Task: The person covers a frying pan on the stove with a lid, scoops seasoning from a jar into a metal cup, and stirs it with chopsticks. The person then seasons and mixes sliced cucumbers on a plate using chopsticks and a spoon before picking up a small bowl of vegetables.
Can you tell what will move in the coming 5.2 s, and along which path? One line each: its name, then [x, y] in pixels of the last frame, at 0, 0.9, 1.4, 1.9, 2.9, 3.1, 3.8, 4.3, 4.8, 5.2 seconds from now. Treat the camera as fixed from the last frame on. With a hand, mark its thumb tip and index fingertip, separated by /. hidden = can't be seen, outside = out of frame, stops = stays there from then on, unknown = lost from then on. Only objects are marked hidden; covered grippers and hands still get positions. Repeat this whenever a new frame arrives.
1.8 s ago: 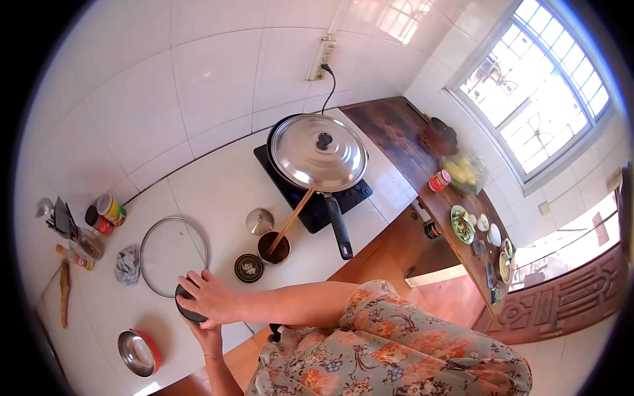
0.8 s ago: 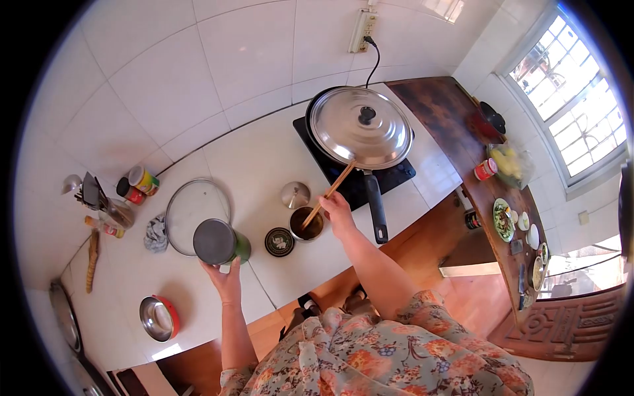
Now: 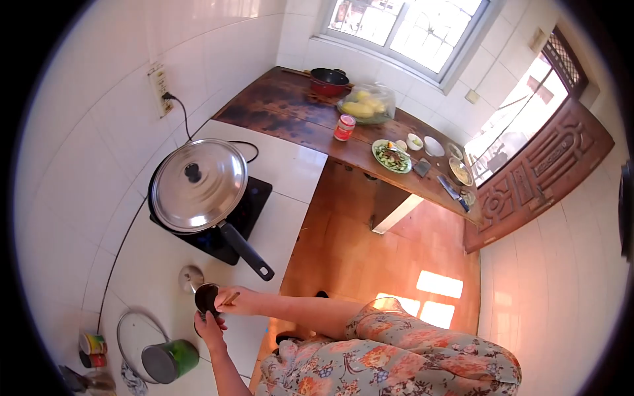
metal cup: [208, 299] [226, 341] [255, 340] [335, 265] [372, 146] [364, 141] [361, 138] stops
pair of wooden chopsticks: [227, 300] [256, 346] [290, 331] [409, 228] [420, 136] [426, 141] [421, 134] [416, 135] stops
left hand: [207, 313]/[206, 309] [229, 355]/[219, 347] [254, 354]/[242, 346] [327, 281]/[315, 273] [362, 148]/[360, 146] [356, 144]/[353, 142] stops
right hand: [220, 311]/[220, 310] [256, 350]/[252, 348] [283, 336]/[277, 334] [371, 252]/[370, 250] [422, 146]/[417, 147] [421, 150]/[418, 150] [410, 142]/[407, 144] stops

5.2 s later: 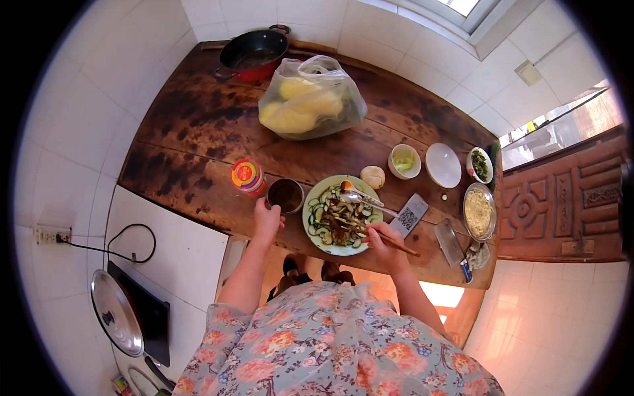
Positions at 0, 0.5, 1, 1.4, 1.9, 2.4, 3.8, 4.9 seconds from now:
metal cup: [285, 196] [258, 216] [262, 217] [296, 213] [335, 223] [327, 228] [326, 213] [379, 210]
pair of wooden chopsticks: [376, 236] [394, 231] [392, 240] [392, 239] [399, 239] stops
grey-green cleaning rag: [478, 255] [478, 255] [478, 255] [478, 255] [478, 255] [478, 255] [478, 255] [503, 262]
left hand: [276, 203]/[272, 196] [245, 229]/[244, 221] [247, 229]/[248, 216] [279, 223]/[279, 207] [316, 229]/[319, 213] [312, 231]/[314, 215] [305, 221]/[307, 206] [363, 209]/[365, 194]
right hand: [374, 227]/[372, 226] [392, 224]/[387, 223] [401, 233]/[395, 230] [395, 235]/[387, 234] [383, 211]/[355, 208] [357, 218]/[334, 222] [402, 230]/[387, 214] [506, 268]/[503, 259]

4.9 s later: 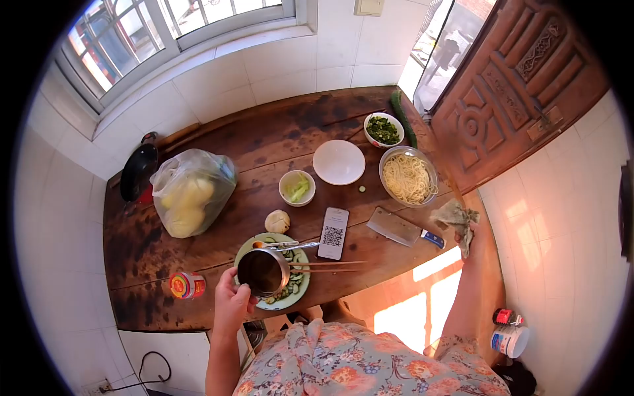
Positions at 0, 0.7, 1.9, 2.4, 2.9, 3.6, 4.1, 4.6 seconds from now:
metal cup: [263, 271] [246, 315] outside outside outside outside outside outside
grey-green cleaning rag: [456, 220] [284, 322] outside outside outside outside outside outside
left hand: [247, 281]/[246, 264] [222, 331]/[220, 314] outside outside outside outside outside outside
right hand: [463, 223]/[455, 215] [268, 289]/[251, 293] outside outside outside outside outside [258, 393]/[259, 389]

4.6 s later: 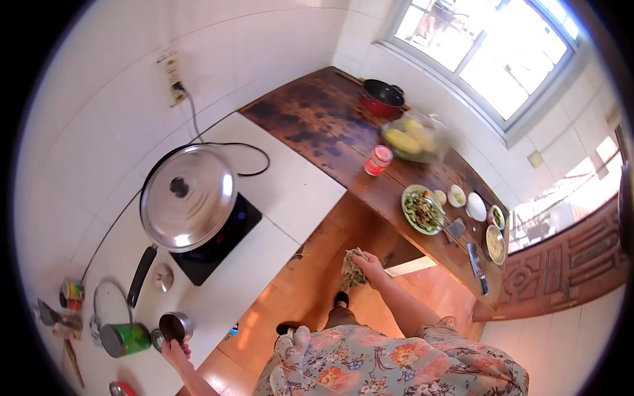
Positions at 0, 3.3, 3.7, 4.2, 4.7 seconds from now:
metal cup: [175, 327] hidden hidden [204, 300] [204, 300]
grey-green cleaning rag: [353, 269] [473, 255] stops
smartphone: [456, 229] [459, 216] [486, 196] [478, 179] [476, 175]
left hand: [172, 344]/[173, 342] [354, 264]/[356, 269] [343, 273]/[341, 276] [386, 260]/[384, 261] [393, 251]/[391, 254]
right hand: [352, 254]/[349, 255] [459, 230]/[459, 211] [488, 208]/[482, 191] [475, 185]/[480, 177] [475, 186]/[479, 175]

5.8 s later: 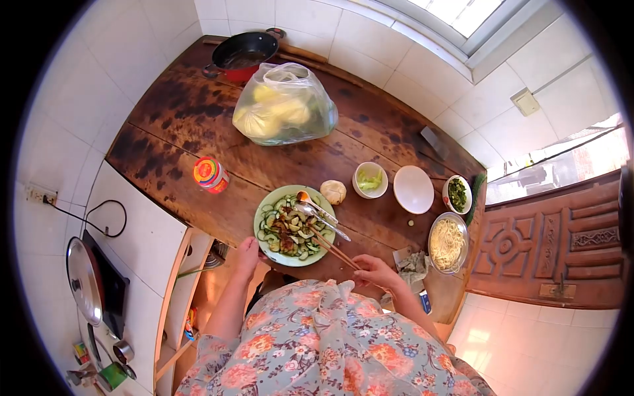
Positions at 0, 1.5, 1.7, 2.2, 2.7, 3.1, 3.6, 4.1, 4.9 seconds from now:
pair of wooden chopsticks: [337, 253] [339, 253] [345, 251] [354, 260] [355, 273] [350, 270] [349, 267] [347, 256] [324, 261]
small sauce-stained metal spoon: [315, 206] [315, 206] [315, 206] [315, 206] [305, 202] [306, 202] [284, 213] [261, 225] [270, 234]
long metal spoon: [321, 220] [321, 220] [321, 220] [321, 220] [321, 220] [331, 227] [321, 221] stops
left hand: [258, 236]/[264, 239] [266, 247]/[271, 252] [264, 246]/[266, 251] [325, 208]/[328, 206] [336, 216]/[338, 215] [334, 218]/[337, 217] [315, 187]/[317, 183] [250, 212]/[248, 212] [255, 230]/[249, 232]
right hand: [357, 271]/[354, 261] [321, 241]/[319, 235] [330, 242]/[328, 238] [340, 253]/[340, 247] [345, 261]/[344, 254] [339, 259]/[337, 250] [342, 257]/[340, 249] [333, 242]/[331, 242] [310, 253]/[309, 249]

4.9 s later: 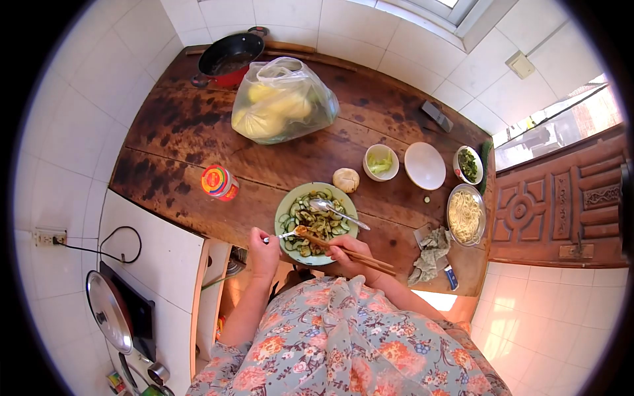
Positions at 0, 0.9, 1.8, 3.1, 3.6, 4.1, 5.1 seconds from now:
pair of wooden chopsticks: [347, 252] [350, 247] [362, 250] [363, 250] [361, 242] [366, 250] [370, 246]
small sauce-stained metal spoon: [288, 234] [285, 240] [281, 242] [288, 244] [301, 238] stops
left hand: [272, 233]/[267, 235] [277, 240]/[272, 238] [270, 245]/[268, 241] [275, 248]/[276, 244] [294, 240]/[293, 235] [288, 241]/[289, 237] [286, 242]/[288, 238]
right hand: [332, 247]/[330, 244] [333, 240]/[330, 238] [355, 244]/[350, 242] [355, 243]/[351, 238] [346, 234]/[342, 231] [351, 243]/[346, 240] [355, 238]/[351, 235]

